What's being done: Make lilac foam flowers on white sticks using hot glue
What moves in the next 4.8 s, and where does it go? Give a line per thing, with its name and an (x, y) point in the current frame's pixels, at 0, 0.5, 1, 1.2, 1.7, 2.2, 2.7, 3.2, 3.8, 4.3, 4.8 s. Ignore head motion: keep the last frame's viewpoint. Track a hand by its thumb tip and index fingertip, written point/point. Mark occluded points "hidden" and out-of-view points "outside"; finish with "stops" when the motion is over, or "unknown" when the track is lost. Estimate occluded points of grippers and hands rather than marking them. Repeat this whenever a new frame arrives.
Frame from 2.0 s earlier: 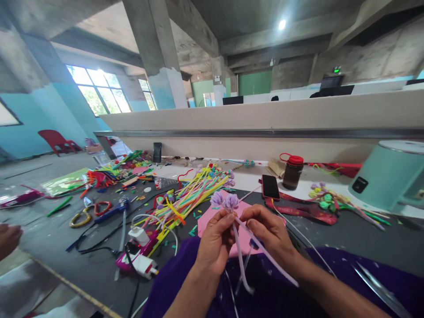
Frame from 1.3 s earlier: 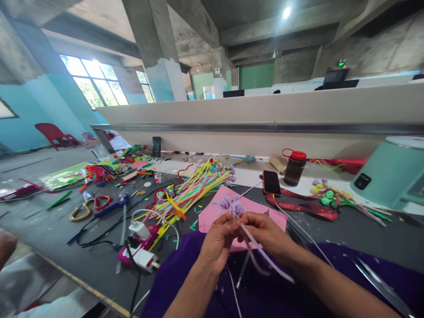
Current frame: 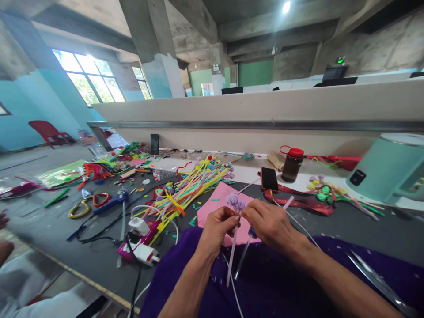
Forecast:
pair of lilac flowers on stems: (237, 210) (236, 211) (238, 219) (239, 221) (243, 219) (251, 223) (252, 221) (247, 217) (240, 215) (237, 212) (235, 209)
left hand: (240, 217)/(235, 219) (240, 218)/(235, 219) (240, 216)/(236, 221) (241, 217)/(237, 222) (247, 224)/(244, 224) (242, 224)/(246, 225) (243, 222)/(245, 224) (244, 220)/(245, 225) (244, 220)/(241, 220) (241, 216)/(241, 217) (240, 216)/(239, 217)
right hand: (248, 215)/(246, 216) (244, 220)/(235, 213) (245, 219)/(242, 219) (247, 220)/(245, 221) (249, 220)/(251, 225) (248, 222)/(252, 228) (246, 220)/(250, 224) (245, 218)/(243, 219) (244, 216)/(246, 220) (246, 216)/(243, 223) (245, 216)/(242, 223)

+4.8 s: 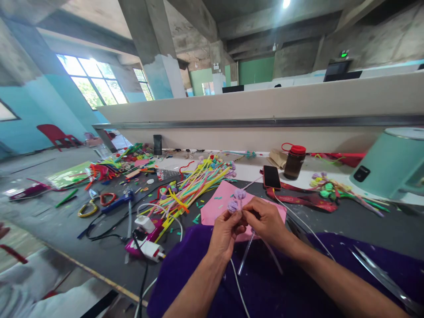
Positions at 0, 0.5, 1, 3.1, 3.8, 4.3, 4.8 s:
pair of lilac flowers on stems: (237, 206) (235, 207) (232, 207) (232, 208) (231, 217) (246, 240) (250, 238)
right hand: (246, 213)/(244, 219) (245, 212)/(242, 218) (242, 213)/(240, 216) (245, 218)/(236, 213) (248, 217)/(242, 216) (256, 228)/(250, 228) (252, 225)/(252, 226)

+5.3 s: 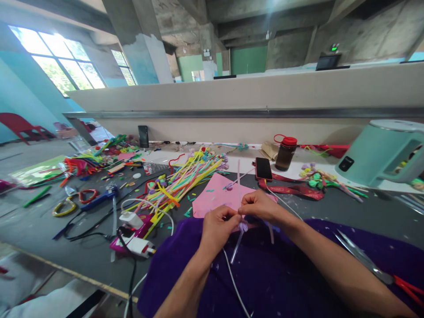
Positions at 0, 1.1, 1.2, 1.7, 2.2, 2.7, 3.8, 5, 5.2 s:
pair of lilac flowers on stems: (242, 223) (231, 224) (233, 226) (244, 228) (237, 230) (241, 221) (233, 237) (219, 200) (218, 203)
left hand: (239, 217)/(240, 221) (234, 213)/(233, 219) (235, 216)/(233, 220) (239, 225)/(244, 226) (239, 220)/(237, 224) (237, 222)/(242, 225) (238, 223)/(235, 227) (227, 212)/(226, 207) (227, 211)/(227, 211)
right hand: (240, 212)/(245, 214) (240, 212)/(234, 212) (241, 213)/(236, 214) (247, 224)/(250, 229) (241, 221)/(232, 214) (240, 215)/(249, 219) (241, 221)/(237, 223) (229, 210)/(229, 216) (227, 213)/(228, 221)

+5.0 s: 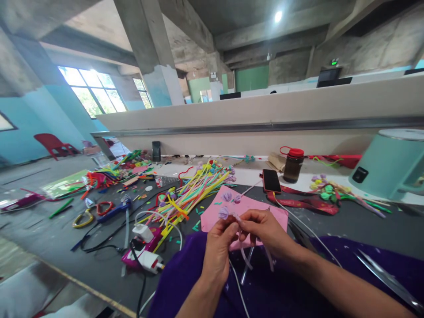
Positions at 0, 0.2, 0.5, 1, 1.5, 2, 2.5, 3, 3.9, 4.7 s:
pair of lilac flowers on stems: (229, 212) (227, 215) (228, 215) (229, 214) (218, 214) (223, 213) (215, 213) (221, 214) (217, 216) (218, 221)
single lilac flower on stem: (238, 198) (238, 198) (238, 198) (238, 198) (238, 198) (238, 198) (238, 198) (237, 198) (283, 206) (240, 210)
left hand: (237, 225)/(236, 220) (237, 224)/(237, 224) (238, 224)/(238, 222) (239, 225)/(237, 221) (230, 222)/(228, 220) (232, 222)/(231, 221) (228, 221)/(223, 220) (231, 222)/(228, 219) (231, 223)/(228, 219) (230, 224)/(230, 222)
right hand: (239, 223)/(239, 229) (237, 226)/(238, 234) (237, 228)/(239, 235) (236, 230)/(237, 237) (235, 233)/(234, 237) (236, 229)/(237, 235) (251, 208)/(250, 214) (245, 198)/(243, 198) (275, 216)/(271, 208) (239, 224)/(237, 223)

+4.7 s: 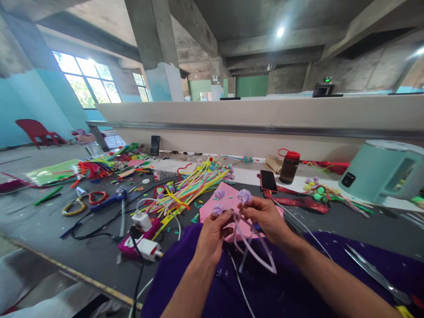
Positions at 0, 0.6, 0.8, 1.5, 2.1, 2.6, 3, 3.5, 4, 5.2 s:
pair of lilac flowers on stems: (221, 209) (222, 211) (221, 210) (220, 209) (233, 194) (230, 198) (231, 196) (230, 198) (228, 199) (239, 243)
single lilac flower on stem: (244, 199) (243, 201) (242, 201) (240, 202) (255, 187) (250, 191) (251, 190) (250, 192) (248, 193) (244, 220)
left hand: (232, 212)/(232, 211) (236, 215)/(234, 210) (236, 216)/(234, 210) (235, 214)/(232, 213) (250, 200)/(246, 200) (245, 203)/(243, 202) (245, 205)/(243, 201) (246, 207)/(244, 200) (245, 206)/(242, 200) (233, 200)/(242, 207)
right hand: (242, 211)/(240, 210) (238, 215)/(237, 213) (237, 214)/(235, 213) (237, 212)/(239, 219) (253, 198)/(254, 205) (248, 202)/(252, 210) (249, 200)/(252, 208) (247, 202)/(248, 209) (247, 204)/(246, 208) (259, 228)/(261, 233)

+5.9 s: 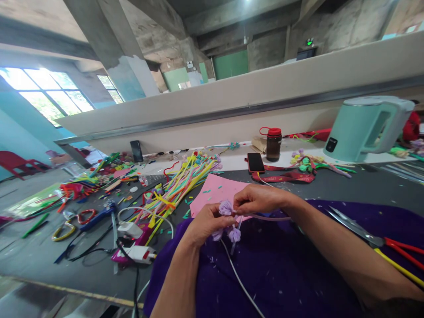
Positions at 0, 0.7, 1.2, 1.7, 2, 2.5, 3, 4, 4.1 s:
pair of lilac flowers on stems: (228, 233) (234, 229) (233, 226) (216, 216) (215, 217) (222, 218) (222, 218) (220, 222) (220, 222)
single lilac flower on stem: (227, 208) (226, 207) (225, 205) (204, 198) (198, 198) (207, 202) (208, 203) (206, 201) (204, 203)
left hand: (236, 223)/(237, 219) (241, 217)/(240, 215) (239, 209)/(237, 212) (217, 197)/(218, 199) (213, 198)/(212, 198) (221, 202)/(223, 202) (222, 203)/(224, 206) (219, 203)/(221, 200) (220, 203)/(221, 198)
right hand: (240, 213)/(242, 217) (239, 210)/(239, 213) (238, 204)/(234, 208) (228, 201)/(228, 205) (217, 202)/(218, 198) (222, 195)/(222, 195) (222, 194)/(225, 199) (224, 196)/(223, 197) (224, 197)/(222, 197)

